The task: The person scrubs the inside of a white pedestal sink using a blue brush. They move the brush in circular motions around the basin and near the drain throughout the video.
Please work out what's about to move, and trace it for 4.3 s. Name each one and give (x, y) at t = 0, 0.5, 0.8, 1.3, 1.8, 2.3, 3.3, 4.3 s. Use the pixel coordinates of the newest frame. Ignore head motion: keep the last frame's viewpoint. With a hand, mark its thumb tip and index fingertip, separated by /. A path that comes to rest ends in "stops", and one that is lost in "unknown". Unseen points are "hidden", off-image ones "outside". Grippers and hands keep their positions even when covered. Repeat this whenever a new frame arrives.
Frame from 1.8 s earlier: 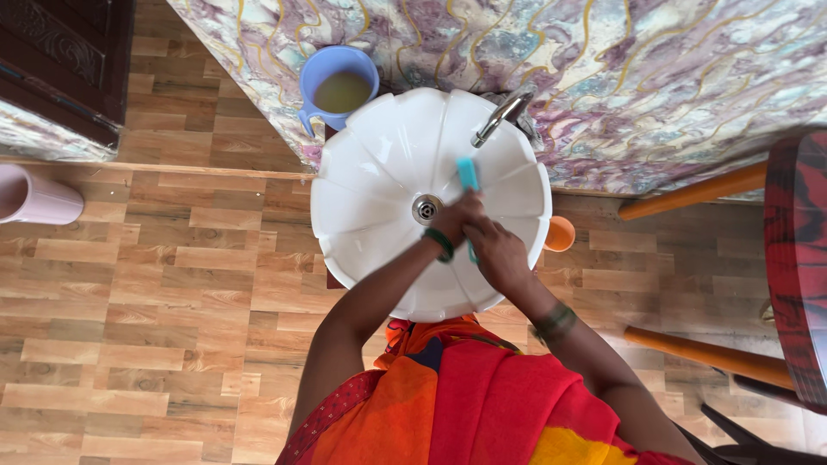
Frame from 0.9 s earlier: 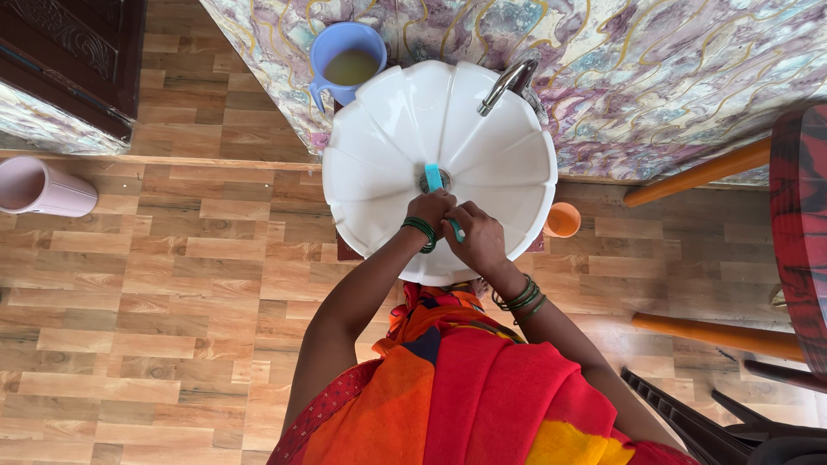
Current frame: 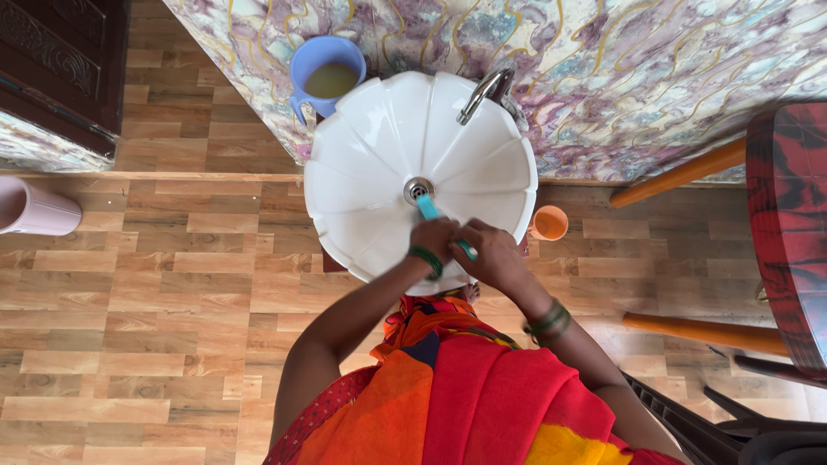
turquoise blue scrub brush: (430, 213) (439, 176) (456, 204) (432, 198) (424, 244) (402, 240) (394, 183) (416, 199)
left hand: (459, 240)/(455, 236) (455, 199)/(453, 197) (482, 227)/(478, 225) (450, 226)/(447, 222) (457, 270)/(452, 269) (452, 265)/(439, 267) (411, 214)/(413, 205) (439, 230)/(434, 224)
right hand: (453, 249)/(456, 239) (446, 217)/(453, 211) (472, 222)/(478, 217) (448, 239)/(452, 231) (447, 272)/(451, 266) (449, 271)/(449, 266) (419, 245)/(409, 227) (437, 259)/(429, 237)

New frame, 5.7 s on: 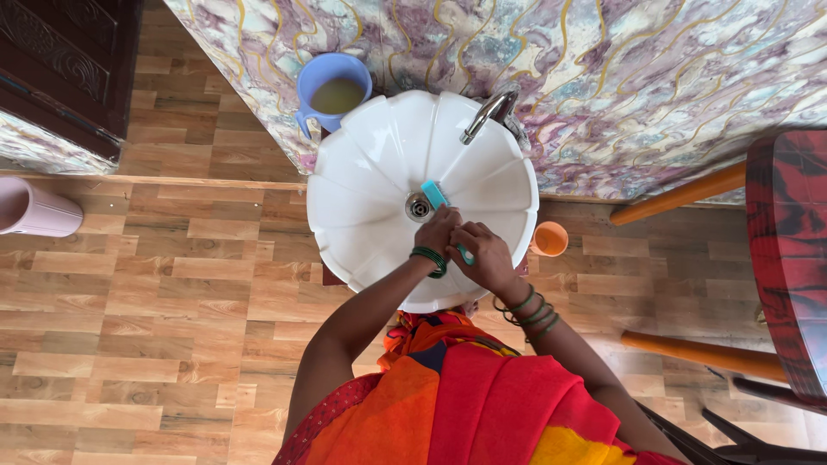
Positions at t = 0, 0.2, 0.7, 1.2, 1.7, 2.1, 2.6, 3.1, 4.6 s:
turquoise blue scrub brush: (439, 201) (502, 212) (451, 144) (475, 227) (454, 253) (424, 208) (424, 255) (426, 227) (407, 238)
left hand: (457, 227)/(457, 221) (514, 245)/(519, 222) (473, 180)/(472, 174) (492, 254)/(496, 246) (474, 286)/(471, 276) (442, 233)/(440, 232) (449, 295)/(445, 286) (452, 253)/(445, 253) (440, 261)/(434, 263)
right hand: (449, 250)/(453, 242) (485, 258)/(493, 250) (468, 213)/(471, 204) (475, 266)/(480, 259) (456, 284)/(460, 274) (434, 242)/(441, 241) (446, 304)/(451, 292) (447, 264)/(451, 261) (444, 273)/(442, 269)

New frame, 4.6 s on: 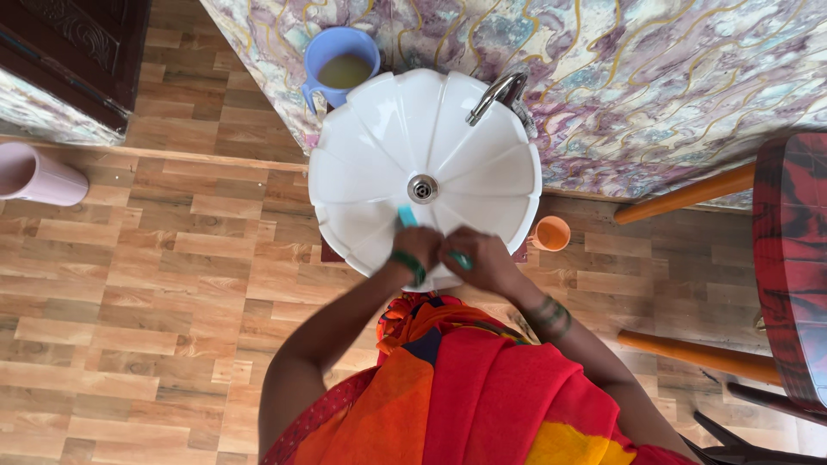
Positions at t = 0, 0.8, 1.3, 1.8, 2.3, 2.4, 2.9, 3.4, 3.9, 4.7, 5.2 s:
turquoise blue scrub brush: (410, 222) (412, 246) (388, 120) (423, 116) (462, 217) (461, 204) (463, 210) (421, 184) (408, 210) (430, 211) (451, 247)
left hand: (442, 248)/(436, 251) (449, 275)/(438, 272) (406, 155)/(406, 151) (432, 156)/(437, 146) (466, 250)/(471, 245) (464, 243)/(472, 239) (479, 242)/(478, 239) (437, 209)/(435, 210) (435, 232)/(428, 236) (451, 233)/(447, 229) (476, 281)/(472, 266)
right hand: (445, 259)/(444, 255) (453, 294)/(450, 283) (427, 191)/(409, 174) (441, 184)/(430, 171) (464, 270)/(456, 261) (464, 264)/(455, 254) (476, 260)/(463, 251) (439, 230)/(430, 221) (446, 256)/(430, 245) (460, 251)/(448, 245) (493, 301)/(476, 296)

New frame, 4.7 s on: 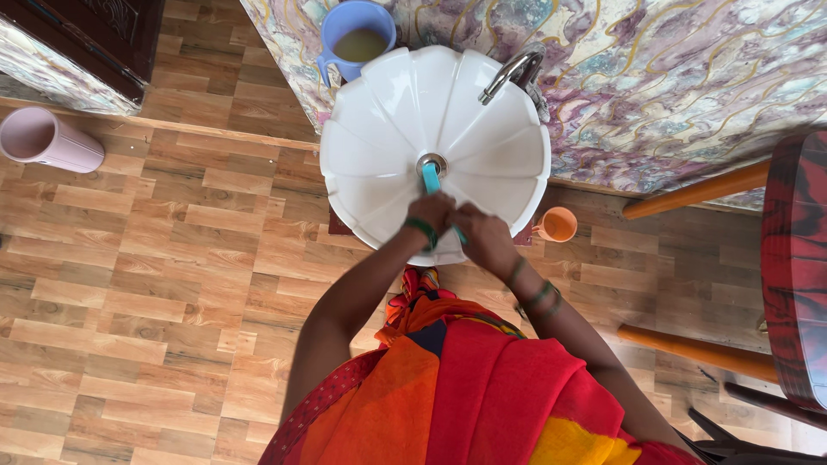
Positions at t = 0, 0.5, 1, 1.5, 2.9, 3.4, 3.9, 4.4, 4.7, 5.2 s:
turquoise blue scrub brush: (433, 187) (452, 224) (469, 194) (392, 155) (396, 167) (438, 224) (426, 177) (438, 162) (424, 217) (395, 141)
left hand: (453, 212)/(450, 209) (476, 261)/(473, 246) (487, 220)/(482, 216) (418, 183)/(411, 181) (425, 197)/(418, 198) (479, 266)/(462, 255) (460, 209)/(449, 207) (468, 194)/(461, 191) (455, 248)/(445, 246) (415, 169)/(414, 170)
right hand: (461, 228)/(449, 221) (491, 279)/(474, 273) (498, 241)/(484, 235) (424, 201)/(412, 195) (431, 203)/(421, 195) (481, 263)/(468, 253) (460, 214)/(451, 204) (466, 199)/(456, 189) (459, 253)/(449, 248) (419, 187)/(412, 179)

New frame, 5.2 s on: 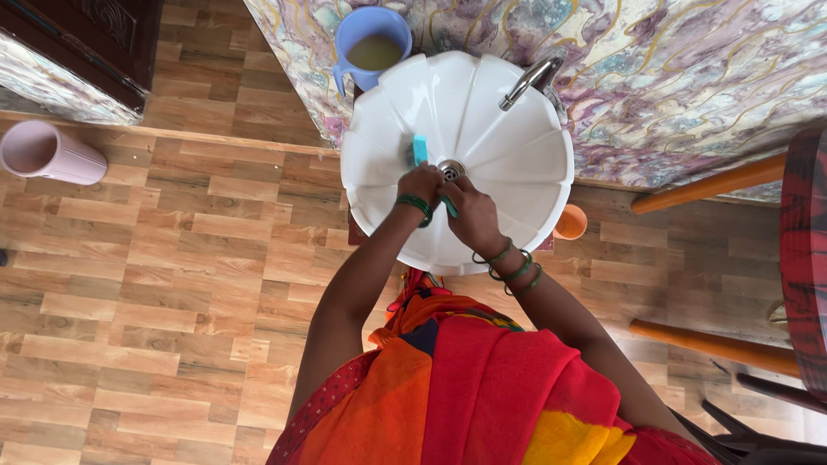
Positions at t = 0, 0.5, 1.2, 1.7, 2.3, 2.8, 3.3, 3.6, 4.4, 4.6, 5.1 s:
turquoise blue scrub brush: (421, 158) (425, 205) (425, 213) (436, 223) (452, 198) (475, 170) (527, 195) (511, 135) (411, 151) (406, 201) (402, 160)
left hand: (439, 184)/(437, 184) (446, 232)/(442, 232) (462, 247)/(450, 240) (471, 254)/(463, 252) (471, 228)/(469, 227) (488, 202)/(491, 196) (526, 236)/(532, 230) (518, 174)/(521, 167) (433, 181)/(429, 181) (443, 228)/(436, 234) (438, 192)/(428, 193)
right hand: (448, 204)/(442, 196) (454, 245)/(445, 237) (458, 246)/(453, 243) (461, 274)/(462, 255) (459, 238)/(467, 228) (477, 218)/(481, 212) (515, 252)/(521, 252) (507, 191)/(511, 188) (434, 197)/(438, 193) (456, 237)/(458, 233) (440, 205)/(444, 204)

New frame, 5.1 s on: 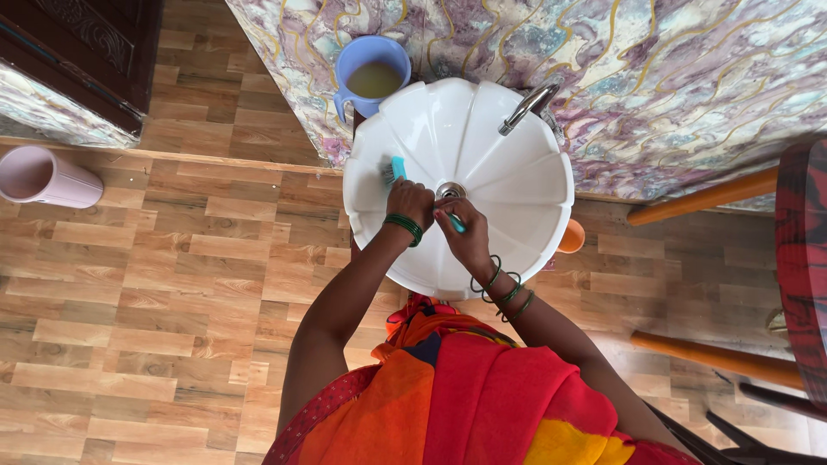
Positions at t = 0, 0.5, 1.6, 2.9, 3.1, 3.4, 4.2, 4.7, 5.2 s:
turquoise blue scrub brush: (399, 174) (410, 224) (433, 234) (485, 208) (518, 253) (477, 221) (421, 200) (451, 170) (509, 207)
left hand: (435, 204)/(425, 205) (460, 254)/(448, 250) (484, 256)/(476, 257) (500, 233)/(509, 227) (537, 283)/(544, 278) (497, 240)/(502, 240) (446, 230)/(446, 229) (462, 208)/(469, 203) (512, 242)/(526, 241)
right hand: (438, 217)/(441, 216) (451, 245)/(452, 248) (476, 245)/(478, 252) (507, 248)/(511, 243) (527, 301)/(537, 295) (499, 257)/(500, 250) (447, 244)/(450, 237) (473, 226)/(463, 216) (510, 259)/(502, 257)

